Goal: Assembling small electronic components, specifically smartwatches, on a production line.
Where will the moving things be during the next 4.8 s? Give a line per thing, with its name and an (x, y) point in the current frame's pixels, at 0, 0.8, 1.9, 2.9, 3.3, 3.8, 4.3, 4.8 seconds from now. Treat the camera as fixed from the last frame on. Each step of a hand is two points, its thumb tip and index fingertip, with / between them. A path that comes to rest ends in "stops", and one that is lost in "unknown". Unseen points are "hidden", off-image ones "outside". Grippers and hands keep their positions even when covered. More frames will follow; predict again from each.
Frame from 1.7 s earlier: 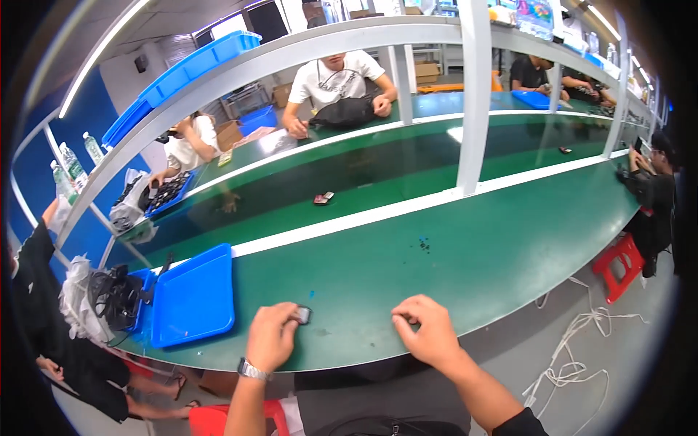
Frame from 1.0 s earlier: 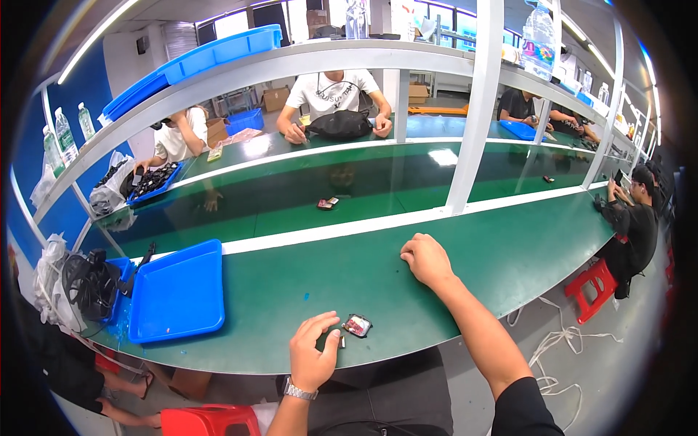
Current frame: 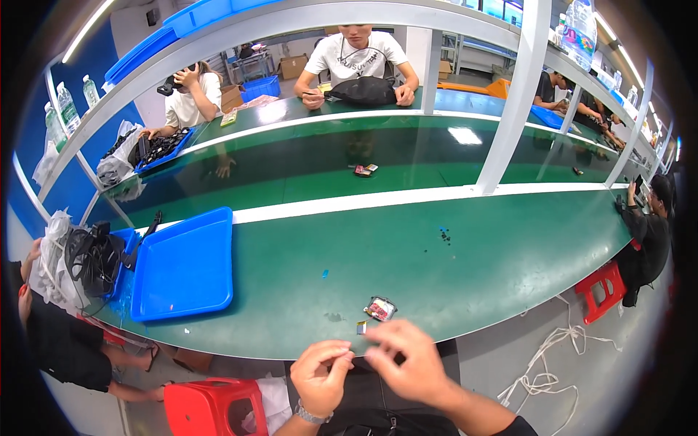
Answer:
black smartwatch casing with attached battery: (380, 308) (379, 316) (372, 318) (366, 346) (366, 360) (363, 366) (356, 367) (353, 365)
left hand: (346, 352)/(345, 348) (358, 344)/(357, 339) (363, 336)/(365, 329) (360, 357)/(361, 331) (352, 373)/(352, 354) (345, 378)/(348, 359) (338, 377)/(343, 361) (337, 373)/(340, 355)
right hand: (371, 352)/(367, 335) (383, 336)/(381, 329) (378, 333)/(375, 327) (378, 358)/(375, 352) (371, 376)/(372, 372) (362, 380)/(361, 373) (353, 382)/(351, 373) (353, 375)/(353, 367)

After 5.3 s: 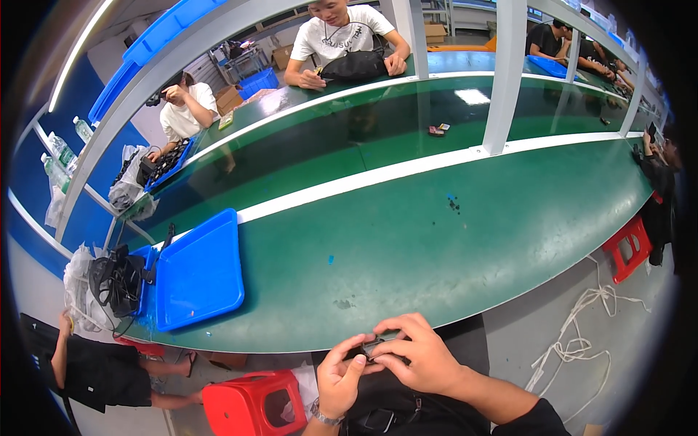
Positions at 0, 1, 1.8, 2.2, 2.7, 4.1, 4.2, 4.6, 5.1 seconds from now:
black smartwatch casing with attached battery: (376, 347) (381, 331) (384, 328) (382, 327) (383, 326) (401, 309) stops
left hand: (362, 355)/(362, 338) (361, 341)/(362, 336) (364, 343)/(363, 336) (365, 341)/(363, 335) (365, 339)/(363, 334) (335, 369)/(336, 363) (345, 334)/(343, 325) (356, 301)/(357, 293) (364, 316)/(363, 311)
right hand: (382, 358)/(377, 351) (379, 347)/(371, 340) (383, 344)/(375, 337) (380, 344)/(371, 337) (382, 344)/(373, 337) (404, 313)/(397, 306) (405, 314)/(398, 307) (401, 319)/(394, 312) (396, 323)/(389, 316)

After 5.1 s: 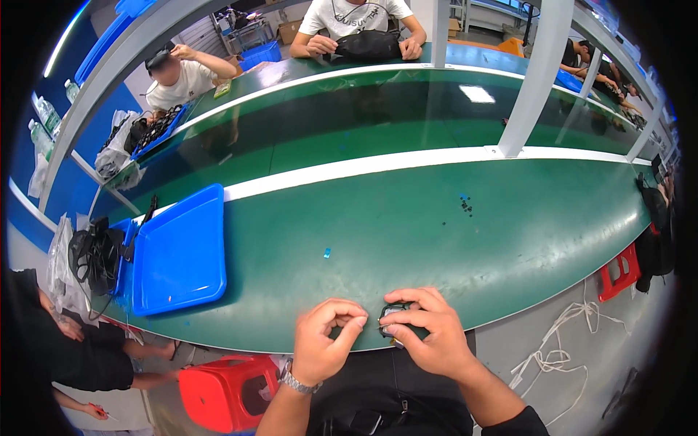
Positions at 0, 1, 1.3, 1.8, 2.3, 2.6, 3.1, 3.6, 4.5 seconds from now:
left hand: (357, 318)/(357, 312) (364, 329)/(359, 313) (366, 333)/(360, 314) (368, 335)/(366, 312) (368, 335)/(367, 311) (368, 334)/(368, 311) (368, 333)/(366, 313) (368, 335)/(367, 313) (375, 319)/(380, 293)

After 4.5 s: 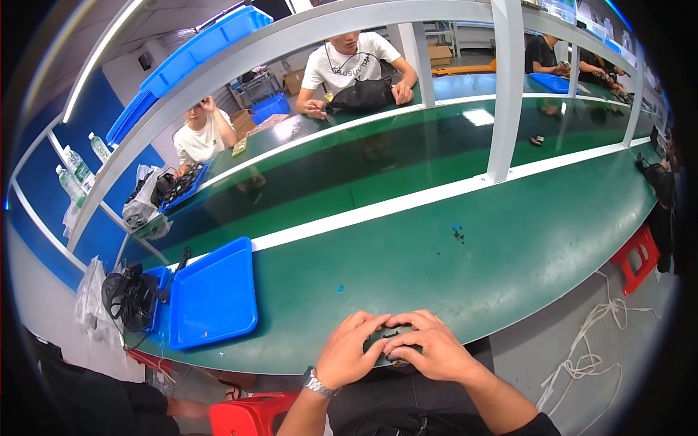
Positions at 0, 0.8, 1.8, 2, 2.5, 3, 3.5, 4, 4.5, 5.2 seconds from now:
black smartwatch casing with attached battery: (390, 337) (388, 361) (388, 371) (387, 371) (388, 370) (383, 368) (378, 370) stops
left hand: (383, 341)/(385, 319) (373, 370)/(377, 350) (371, 379)/(378, 362) (372, 379)/(379, 364) (372, 379)/(379, 365) (370, 377)/(374, 363) (370, 378)/(374, 362) (373, 376)/(374, 362) (377, 376)/(372, 358) (375, 384)/(368, 361)
right hand: (393, 352)/(389, 349) (391, 375)/(384, 370) (387, 381)/(387, 373) (388, 383)/(386, 372) (389, 380)/(386, 371) (387, 384)/(381, 374) (390, 378)/(387, 369) (389, 374)/(386, 370) (387, 370)/(384, 359) (384, 377)/(383, 364)

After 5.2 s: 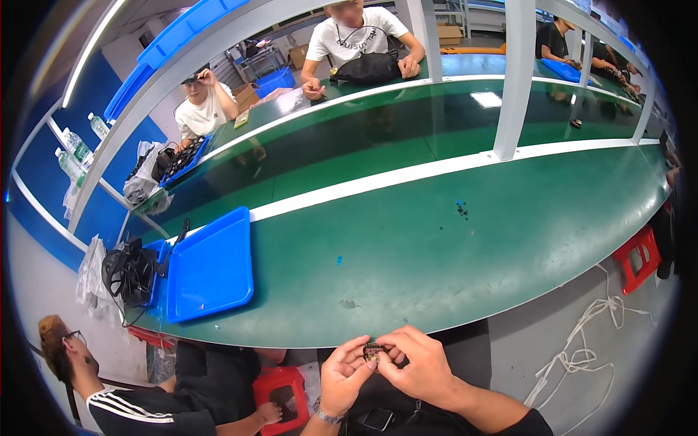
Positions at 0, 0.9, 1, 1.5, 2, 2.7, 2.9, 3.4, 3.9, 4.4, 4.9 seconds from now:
black smartwatch casing with attached battery: (373, 352) (353, 149) (351, 152) (372, 129) stops
left hand: (371, 362)/(366, 337) (348, 148)/(344, 144) (349, 154)/(342, 149) (334, 310)/(333, 290) (332, 311)/(329, 299) (339, 303)/(335, 291) (350, 313)/(345, 300) (338, 309)/(340, 306) (307, 327)/(309, 324) (289, 350)/(290, 348) (298, 334)/(303, 337)
right hand: (380, 355)/(380, 342) (463, 272)/(463, 271) (464, 272)/(463, 272) (465, 236)/(463, 220) (466, 219)/(462, 207) (471, 210)/(469, 201) (475, 218)/(474, 215) (470, 236)/(470, 226) (463, 236)/(466, 231) (475, 234)/(477, 230) (476, 236)/(479, 230)

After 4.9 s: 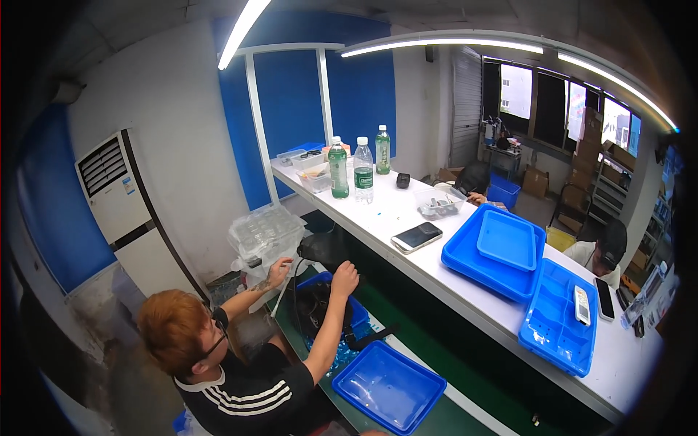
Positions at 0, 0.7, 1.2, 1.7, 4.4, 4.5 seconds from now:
small clear plastic bag with white label: hidden hidden hidden hidden (391, 391) (418, 434)
left hand: outside outside outside (402, 319)/(401, 315) (373, 393)/(374, 394) (401, 435)/(401, 435)
right hand: outside (243, 335)/(241, 317) (223, 353)/(224, 334) (395, 435)/(406, 429) outside outside

